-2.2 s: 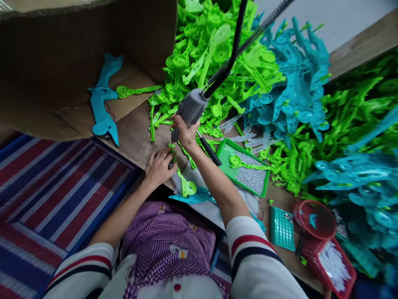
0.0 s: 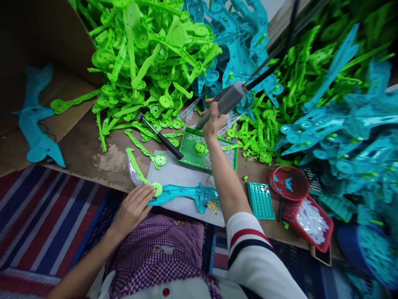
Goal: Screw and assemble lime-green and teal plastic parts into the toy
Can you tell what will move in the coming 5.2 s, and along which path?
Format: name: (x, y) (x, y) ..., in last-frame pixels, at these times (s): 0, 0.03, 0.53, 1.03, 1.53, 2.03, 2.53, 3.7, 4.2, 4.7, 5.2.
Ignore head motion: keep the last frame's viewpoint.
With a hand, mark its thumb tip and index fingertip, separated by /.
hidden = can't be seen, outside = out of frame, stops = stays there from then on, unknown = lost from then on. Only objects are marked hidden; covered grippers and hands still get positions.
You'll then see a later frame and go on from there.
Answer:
grey electric screwdriver: (224, 102) (228, 101) (119, 164) (114, 170) (252, 135) (265, 117) (236, 119) (157, 205) (116, 201) (171, 189) (230, 166)
teal plastic toy body: (187, 194) (187, 195) (194, 200) (197, 198) (189, 195) (193, 195) (192, 196) hidden hidden hidden (184, 190)
lime-green arm with clear blade: (142, 176) (142, 177) (142, 175) (139, 175) (139, 174) (139, 171) (139, 173) hidden hidden hidden (125, 173)
left hand: (149, 201)/(158, 189) (149, 201)/(158, 189) (149, 200)/(158, 190) (149, 200)/(158, 192) (153, 190)/(156, 184) (158, 185)/(155, 186) (159, 185)/(156, 186) unknown
right hand: (215, 100)/(204, 100) (220, 99)/(206, 99) (121, 164)/(123, 156) (108, 171)/(129, 169) (233, 129)/(218, 129) (233, 114)/(220, 117) (219, 118)/(211, 120) (135, 195)/(136, 175) (112, 192)/(129, 182) (150, 176)/(151, 168) (200, 175)/(206, 160)

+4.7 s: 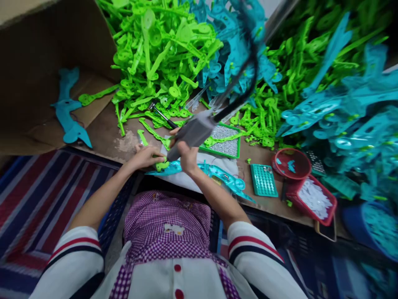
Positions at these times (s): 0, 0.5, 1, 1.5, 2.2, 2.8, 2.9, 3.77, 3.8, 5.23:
grey electric screwdriver: (193, 134) (236, 121) (272, 72) stops
teal plastic toy body: hidden (196, 169) (216, 170) (203, 168) (204, 166) (231, 169) (231, 169) (218, 165) (218, 164) (227, 167)
lime-green arm with clear blade: hidden (153, 150) (165, 153) stops
right hand: (171, 141)/(169, 140) (210, 143)/(215, 133) (248, 168)/(245, 170) (266, 157)/(261, 158) (251, 162)/(245, 163) (243, 183)/(240, 181) (248, 183)/(243, 179) (256, 160)/(246, 159) (259, 156)/(249, 155) (263, 149)/(268, 157)

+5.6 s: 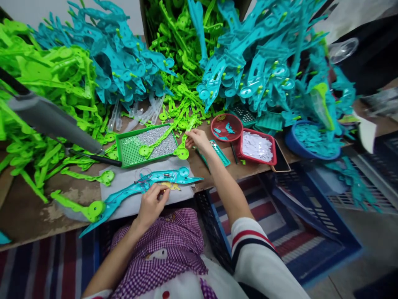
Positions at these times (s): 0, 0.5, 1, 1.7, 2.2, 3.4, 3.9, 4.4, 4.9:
teal plastic toy body: (142, 184) (142, 184) (141, 183) (130, 193) (130, 194) (135, 191) stops
lime-green plastic arm with disc: (157, 143) (157, 143) (168, 154) (184, 171) (183, 171) (183, 167) (185, 163) stops
lime-green plastic arm with disc: (185, 140) (178, 139) (178, 137) stops
left hand: (168, 190)/(169, 191) (163, 190)/(165, 191) (165, 181)/(167, 181) (151, 183)/(154, 182) (151, 183)/(153, 181) (162, 178)/(164, 178) (186, 173)/(187, 173) (184, 175)/(185, 176) (183, 173)/(184, 176)
right hand: (184, 134)/(188, 137) (169, 132)/(168, 130) unknown

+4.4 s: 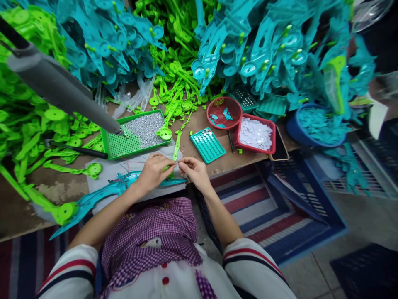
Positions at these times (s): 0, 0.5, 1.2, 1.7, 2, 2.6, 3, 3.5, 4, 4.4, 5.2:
lime-green plastic arm with disc: (175, 153) (176, 153) (176, 152) (179, 158) (179, 158) (178, 158) (179, 157) (177, 161) (179, 154) (178, 156) (176, 162)
left hand: (174, 165)/(176, 166) (174, 163)/(174, 166) (174, 172)/(176, 163) (175, 176)/(179, 167) (175, 175)/(179, 167) (174, 175)/(178, 167) (175, 175)/(178, 167) (174, 154)/(180, 147) (181, 159)/(183, 158) (171, 166)/(180, 158) (172, 164)/(172, 165)
right hand: (177, 163)/(178, 164) (177, 163)/(177, 164) (182, 145)/(180, 146) (183, 149)/(181, 150) (183, 149)/(182, 150) (183, 148)/(180, 149) (183, 148)/(180, 150) (183, 148)/(180, 149) (183, 148)/(180, 149) stops

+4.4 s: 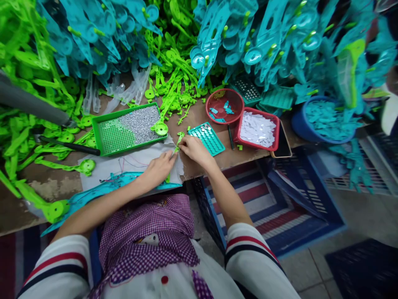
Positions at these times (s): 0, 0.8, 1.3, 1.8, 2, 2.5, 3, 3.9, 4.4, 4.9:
left hand: (167, 162)/(177, 155) (168, 161)/(168, 161) (173, 161)/(168, 164) (172, 161)/(168, 164) (172, 161)/(167, 164) (172, 162)/(173, 152) (172, 161)/(176, 151) (170, 160)/(174, 150) (163, 164)/(168, 163) (165, 171)/(169, 169)
right hand: (180, 145)/(178, 147) (180, 146)/(177, 149) (179, 146)/(177, 148) (179, 146)/(177, 147) (182, 151)/(177, 148) (182, 150)/(178, 150) (177, 154)/(175, 155) (178, 160)/(169, 155) (171, 153)/(173, 154) (169, 155)/(172, 154)

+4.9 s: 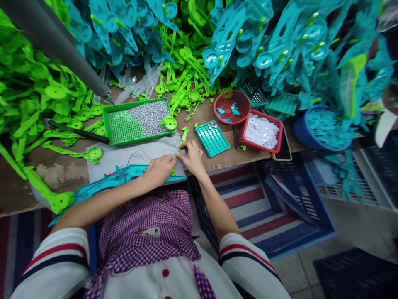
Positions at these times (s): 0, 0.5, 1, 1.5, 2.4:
left hand: (171, 165)/(175, 164) (166, 167)/(174, 164) (154, 175)/(163, 171) (154, 172)/(162, 170) (142, 172)/(153, 173)
right hand: (176, 150)/(178, 149) (177, 158)/(173, 154) (172, 161)/(171, 160) (171, 160)/(172, 160) (158, 171)/(153, 167)

